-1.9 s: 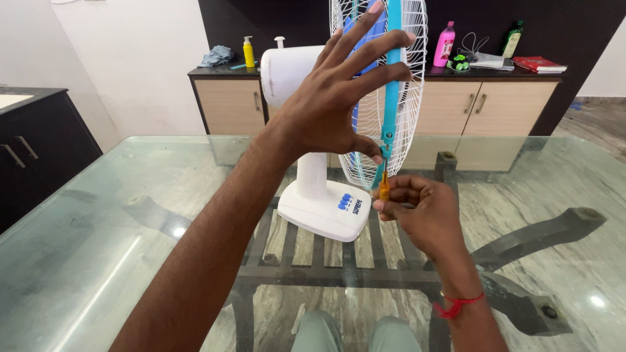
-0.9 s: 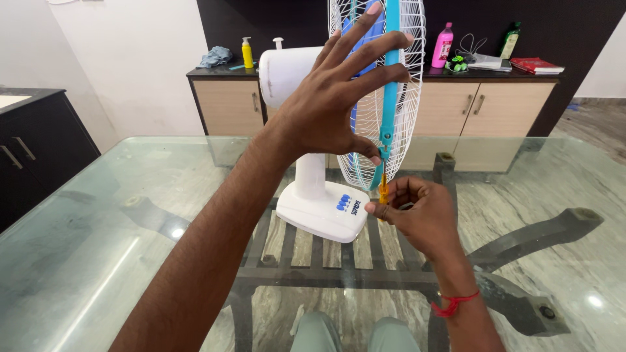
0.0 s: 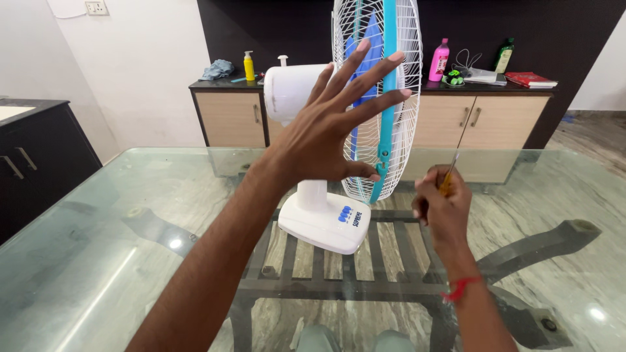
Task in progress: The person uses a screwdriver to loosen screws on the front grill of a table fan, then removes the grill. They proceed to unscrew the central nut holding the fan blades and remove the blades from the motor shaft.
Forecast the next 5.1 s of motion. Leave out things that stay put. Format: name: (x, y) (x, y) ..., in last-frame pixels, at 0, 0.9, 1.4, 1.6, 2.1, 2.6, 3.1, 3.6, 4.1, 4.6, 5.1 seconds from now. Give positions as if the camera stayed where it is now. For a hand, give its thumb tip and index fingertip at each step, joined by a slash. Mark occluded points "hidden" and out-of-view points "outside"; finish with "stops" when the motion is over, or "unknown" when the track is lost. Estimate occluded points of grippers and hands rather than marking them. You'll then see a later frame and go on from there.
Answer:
white table fan: (323, 137) (330, 122) (319, 126) (317, 131) (309, 140) (305, 140) (304, 135) (305, 129) (299, 132) stops
yellow screwdriver: (448, 178) (417, 115) (420, 112) (437, 140) (456, 239) (450, 272) stops
white wire front grill: (407, 106) (414, 94) (370, 99) (369, 105) (330, 113) (331, 115) (333, 110) (339, 110) stops
teal plastic ring: (388, 106) (397, 96) (351, 95) (330, 97) (308, 95) (311, 93) (314, 91) (323, 92) stops
blue three-blade propeller: (364, 70) (365, 76) (352, 95) (344, 101) (314, 106) (306, 98) stops
left hand: (373, 189)/(406, 101) (369, 231)/(311, 213) (348, 254)/(311, 218) (329, 259)/(314, 206) (290, 260)/(292, 217) (238, 215)/(240, 200) (190, 7)/(178, 4) outside (279, 25)/outside (279, 27)/outside (278, 29)/outside
right hand: (419, 184)/(428, 182) (422, 117)/(412, 115) (424, 123)/(416, 121) (446, 149)/(433, 152) (450, 233)/(454, 239) (430, 211)/(445, 200) (417, 8)/(418, 7) outside outside outside outside

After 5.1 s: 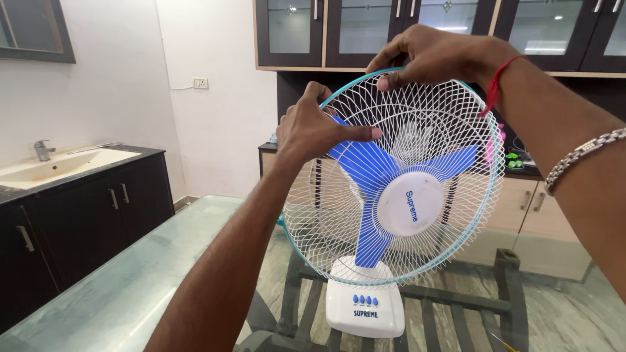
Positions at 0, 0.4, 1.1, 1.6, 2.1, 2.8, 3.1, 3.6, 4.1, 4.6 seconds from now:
white wire front grill: (403, 194) (404, 194) (400, 193) (401, 196) (397, 208) (386, 213) (379, 215) (373, 237) (424, 283) (447, 280)
teal plastic ring: (389, 176) (391, 177) (387, 175) (389, 177) (389, 196) (377, 199) (375, 214) (383, 224) (435, 252) (456, 257)
left hand: (373, 138)/(325, 100) (373, 137)/(323, 98) (369, 135)/(322, 99) (369, 139)/(321, 99) (363, 138)/(324, 107) (365, 151)/(322, 100) (359, 148)/(319, 102) (326, 189)/(281, 169) (334, 233)/(306, 230) (366, 227)/(350, 226)
right hand: (379, 92)/(374, 72) (382, 88)/(386, 74) (386, 93)/(400, 72) (410, 110)/(407, 73) (392, 112)/(405, 87) (435, 144)/(453, 117) (445, 150)/(451, 140) (460, 167)/(472, 180) (519, 171)/(525, 191) (548, 191)/(555, 199)

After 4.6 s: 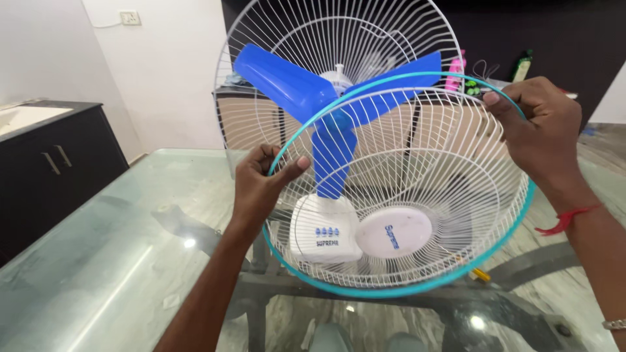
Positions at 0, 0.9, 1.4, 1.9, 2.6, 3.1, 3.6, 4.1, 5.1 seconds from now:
yellow screwdriver: (476, 271) (476, 271) (476, 271) (476, 271) (476, 271) (476, 271) (476, 271) (476, 271) (456, 263)
white wire front grill: (396, 207) (368, 300) (285, 283) (254, 216) (261, 204) (279, 201) (350, 198) (503, 197) (613, 166)
teal plastic ring: (399, 183) (540, 237) hidden hidden (548, 244) (528, 249) stops
left hand: (304, 162)/(289, 163) (241, 160)/(252, 180) (164, 153)/(170, 188) (126, 179)/(139, 185) (133, 181)/(142, 184) (145, 187)/(157, 179) (218, 186)/(234, 181) (308, 203)/(326, 207) (496, 312)/(495, 280)
right hand: (491, 102)/(499, 111) (620, 136)/(612, 144) unknown

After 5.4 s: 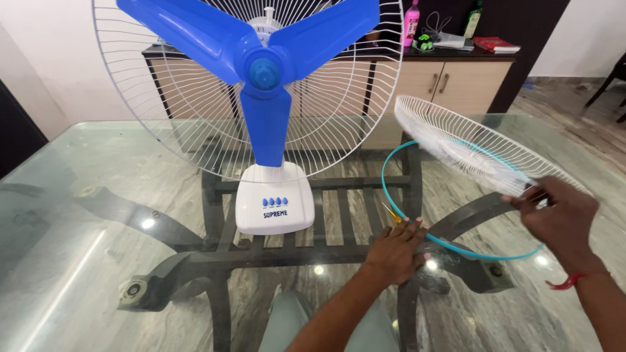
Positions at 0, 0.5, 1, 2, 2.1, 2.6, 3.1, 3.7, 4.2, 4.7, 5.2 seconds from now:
yellow screwdriver: (396, 218) (371, 219) (370, 220) (370, 220) (370, 219) (369, 220) (368, 219) (367, 220) (361, 217) (388, 227) (438, 232)
white wire front grill: (479, 154) (471, 179) (468, 178) (473, 185) (478, 186) (510, 192) (481, 181) stops
left hand: (427, 255)/(422, 227) (383, 251)/(380, 230) (383, 251)/(377, 232) (384, 253)/(375, 233) (384, 253)/(375, 234) (384, 252)/(375, 233) (384, 252)/(374, 234) (381, 250)/(373, 230) (324, 221)/(320, 210) (249, 210)/(242, 202) (267, 212)/(243, 201)
right hand: (507, 194)/(529, 197) (483, 231)/(487, 228) (473, 241)/(477, 228) (475, 252)/(471, 243) (477, 253)/(474, 243) (489, 252)/(492, 247) (495, 249)/(498, 242) (467, 224)/(470, 227) (363, 220)/(376, 201) (396, 242)/(397, 234) (428, 239)/(437, 225)

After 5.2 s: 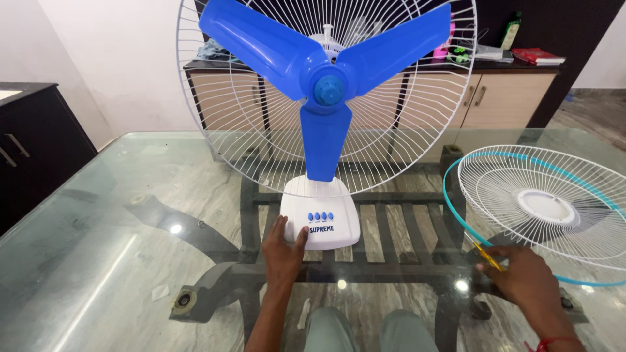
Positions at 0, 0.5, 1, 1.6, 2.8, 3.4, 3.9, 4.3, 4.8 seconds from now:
white table fan: (326, 123) (319, 127) (336, 130) (350, 123) (354, 140) (359, 148) (358, 150) (367, 152) (355, 145)
yellow screwdriver: (488, 258) (464, 260) stops
blue three-blade propeller: (328, 88) (320, 92) (336, 94) (351, 84) (358, 99) (360, 107) (363, 112) (376, 111) (363, 106)
blue blade cap nut: (329, 91) (321, 96) (340, 98) (354, 87) (362, 102) (364, 112) (367, 118) (382, 116) (371, 111)
left hand: (306, 228)/(283, 216) (309, 234)/(290, 213) (320, 240)/(295, 208) (317, 206)/(298, 205) (315, 245)/(305, 228) (318, 265)/(311, 254) (296, 262)/(275, 227) (342, 281)/(321, 232) (361, 248)/(364, 213)
right hand: (475, 264)/(485, 250) (353, 234)/(369, 209) (364, 245)/(370, 225) (390, 198)/(398, 188) (371, 250)/(379, 236) (381, 267)/(389, 251) (437, 203)/(440, 192) (446, 193)/(444, 190) (487, 153)/(529, 138)

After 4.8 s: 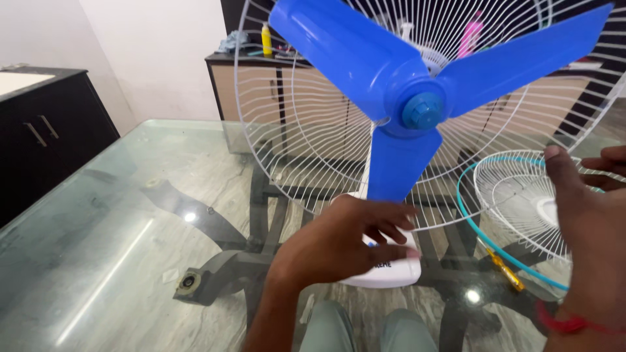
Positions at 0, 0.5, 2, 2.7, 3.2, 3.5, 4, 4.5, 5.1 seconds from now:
left hand: (404, 255)/(407, 218) (360, 145)/(337, 107) (399, 165)/(385, 105) (399, 168)/(385, 107) stops
right hand: (546, 161)/(597, 147) (418, 159)/(451, 122) (420, 134)/(421, 109) (403, 180)/(415, 131) (401, 169)/(420, 113) (406, 159)/(434, 99) (410, 180)/(410, 132) (402, 181)/(417, 119) (397, 179)/(410, 121)

